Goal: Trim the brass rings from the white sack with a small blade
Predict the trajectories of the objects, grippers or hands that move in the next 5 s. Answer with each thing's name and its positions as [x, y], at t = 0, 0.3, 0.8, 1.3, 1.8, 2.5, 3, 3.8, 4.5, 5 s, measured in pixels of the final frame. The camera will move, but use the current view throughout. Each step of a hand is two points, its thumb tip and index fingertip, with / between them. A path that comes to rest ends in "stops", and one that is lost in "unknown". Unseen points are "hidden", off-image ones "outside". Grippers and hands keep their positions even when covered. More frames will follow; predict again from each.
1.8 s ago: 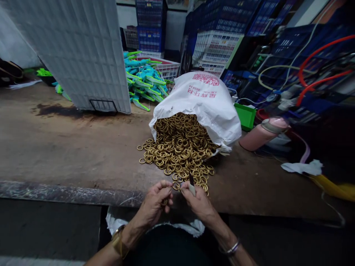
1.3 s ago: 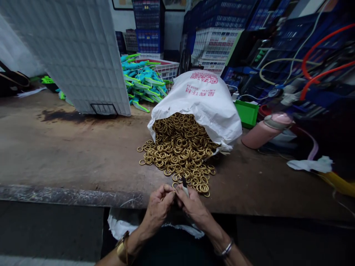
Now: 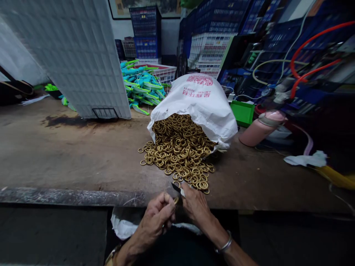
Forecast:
small blade with white handle: [180, 191] [180, 185] [176, 184] [182, 182] [181, 182] [179, 184] [173, 193] [175, 191] [181, 177] [180, 183]
handful of brass rings: hidden [157, 213] [156, 210] [153, 199] hidden hidden hidden hidden [155, 206] [154, 193]
brass ring: [176, 200] [164, 198] hidden hidden hidden hidden hidden hidden hidden hidden
brass ring: hidden hidden hidden [171, 194] [170, 198] [170, 192] [165, 192] [173, 203] hidden hidden
left hand: [174, 200]/[172, 207] [164, 193]/[170, 201] [162, 193]/[162, 197] [165, 191]/[167, 189] [169, 197]/[174, 199] [170, 191]/[170, 199] [167, 190]/[165, 197] [171, 202]/[169, 211] [159, 189]/[162, 194] [166, 184]/[167, 185]
right hand: [187, 197]/[180, 193] [182, 188]/[181, 183] [182, 187]/[178, 184] [170, 187]/[173, 190] [168, 189]/[170, 192] [171, 186]/[172, 197] [176, 199]/[170, 197] [180, 196]/[175, 195] [186, 180]/[181, 178] [170, 182]/[171, 190]

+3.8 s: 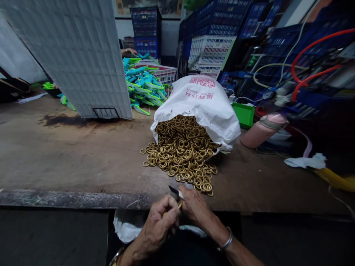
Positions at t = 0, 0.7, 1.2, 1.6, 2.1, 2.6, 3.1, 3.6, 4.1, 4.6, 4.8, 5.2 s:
small blade with white handle: [178, 193] [184, 178] [185, 185] [182, 182] [182, 184] [173, 195] [192, 181] [199, 171] [193, 180] [181, 181] stops
handful of brass rings: hidden [161, 209] [158, 196] [158, 198] [160, 202] [161, 206] [163, 210] [160, 205] [166, 203] [158, 195] stops
brass ring: hidden hidden [173, 189] [171, 191] [171, 192] [165, 192] [170, 193] hidden hidden hidden hidden hidden
brass ring: hidden hidden hidden hidden hidden hidden hidden hidden [187, 186] [171, 187] stops
left hand: [177, 206]/[175, 214] [164, 192]/[167, 196] [171, 187]/[171, 188] [173, 191]/[173, 198] [170, 191]/[169, 199] [170, 191]/[168, 198] [168, 193]/[170, 201] [167, 192]/[169, 190] [171, 186]/[171, 187] [173, 188]/[172, 193] [172, 187]/[172, 194] [170, 186]/[169, 194]
right hand: [184, 198]/[179, 197] [189, 182]/[184, 180] [175, 184]/[176, 192] [173, 185]/[176, 196] [174, 185]/[175, 192] [181, 201]/[170, 195] [195, 183]/[189, 181] [199, 174]/[200, 173] [186, 179]/[188, 184] [173, 182]/[176, 193] [174, 183]/[176, 190] [177, 181]/[177, 190]

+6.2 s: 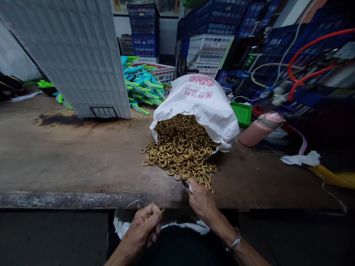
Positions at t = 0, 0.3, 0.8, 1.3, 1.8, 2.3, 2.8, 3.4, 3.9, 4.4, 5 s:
small blade with white handle: [188, 186] [193, 190] [187, 189] [186, 186] [184, 186] [184, 187] [183, 187] [182, 187] [184, 184] [179, 195] [207, 187]
handful of brass rings: [148, 219] [143, 237] hidden hidden hidden hidden hidden hidden hidden hidden hidden
brass ring: hidden hidden hidden [174, 194] [172, 196] [174, 194] [174, 195] [172, 193] [174, 194] [173, 190] [180, 199]
left hand: [161, 212]/[157, 223] [153, 215]/[153, 220] [152, 215]/[142, 220] [166, 197]/[165, 192] [172, 194]/[171, 201] [178, 196]/[177, 204] [176, 194]/[171, 191] [175, 194]/[175, 197] [176, 193]/[175, 198] [178, 191]/[175, 195] [182, 202]/[180, 205]
right hand: [192, 190]/[186, 187] [192, 190]/[190, 189] [197, 193]/[191, 190] [174, 190]/[176, 198] [173, 189]/[177, 198] [175, 190]/[177, 200] [176, 189]/[178, 198] [174, 188]/[174, 193] [175, 186]/[178, 197] [183, 200]/[175, 197] [211, 191]/[203, 186]

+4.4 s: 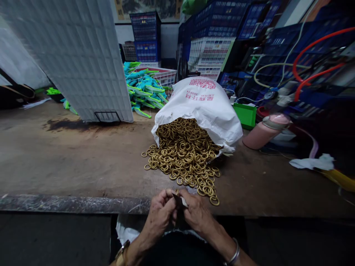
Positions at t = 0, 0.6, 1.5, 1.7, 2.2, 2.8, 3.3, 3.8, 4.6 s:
small blade with white handle: [181, 200] [210, 192] [212, 199] [204, 194] [197, 187] [194, 189] [183, 202] [184, 193] [186, 186]
brass ring: [175, 194] [182, 205] [175, 209] hidden hidden hidden hidden hidden hidden
brass ring: hidden hidden hidden [192, 196] [184, 201] [182, 199] [175, 198] [176, 206] hidden
left hand: [179, 196]/[177, 201] [184, 208]/[182, 211] [180, 194]/[178, 204] [181, 194]/[178, 196] [184, 201]/[188, 205] [181, 196]/[182, 206] [179, 197]/[177, 206] [173, 204]/[176, 215] [168, 191]/[169, 188]
right hand: [185, 205]/[178, 202] [215, 196]/[207, 190] [212, 200]/[210, 200] [194, 195]/[196, 195] [186, 193]/[186, 196] [184, 192]/[186, 200] [191, 211]/[181, 202] [194, 199]/[185, 192] [177, 186]/[179, 192]

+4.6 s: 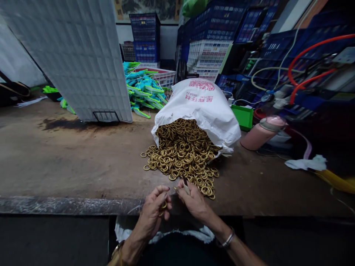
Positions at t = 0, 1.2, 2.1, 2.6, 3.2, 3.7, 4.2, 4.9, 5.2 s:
brass ring: [177, 190] [175, 194] [174, 197] [174, 197] [175, 200] [173, 193] [174, 195] stops
left hand: [168, 192]/[169, 189] [176, 194]/[176, 203] [175, 193]/[171, 205] [173, 194]/[172, 194] [175, 200]/[179, 200] [174, 193]/[175, 196] [174, 192]/[172, 201] [177, 198]/[180, 202] [179, 196]/[177, 201]
right hand: [177, 187]/[179, 193] [177, 191]/[179, 198] [177, 189]/[178, 198] [176, 191]/[179, 200] [175, 190]/[178, 197] [174, 190]/[176, 197] [175, 189]/[179, 201] stops

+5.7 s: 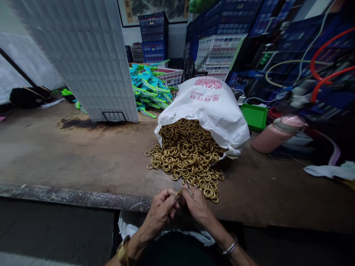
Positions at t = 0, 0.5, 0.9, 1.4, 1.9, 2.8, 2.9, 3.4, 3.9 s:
small blade with white handle: [189, 189] [180, 197] [179, 190] [173, 181] [176, 176] [183, 185] [183, 187] [175, 192] [179, 191]
brass ring: [178, 194] [173, 193] [181, 210] hidden hidden hidden hidden hidden hidden
brass ring: hidden hidden hidden hidden hidden [169, 188] [169, 192] [167, 197] [167, 196]
left hand: [177, 194]/[176, 202] [177, 194]/[176, 202] [179, 208]/[177, 219] [160, 197]/[164, 196] [162, 194]/[163, 196] [167, 187]/[168, 193] [168, 189]/[167, 197] [172, 202]/[173, 206] [169, 195]/[165, 201]
right hand: [182, 188]/[183, 199] [187, 203]/[179, 201] [187, 199]/[182, 194] [179, 183]/[176, 177] [180, 179]/[176, 177] [171, 187]/[171, 192] [172, 187]/[173, 190] [170, 192]/[173, 202] [179, 193]/[175, 197]

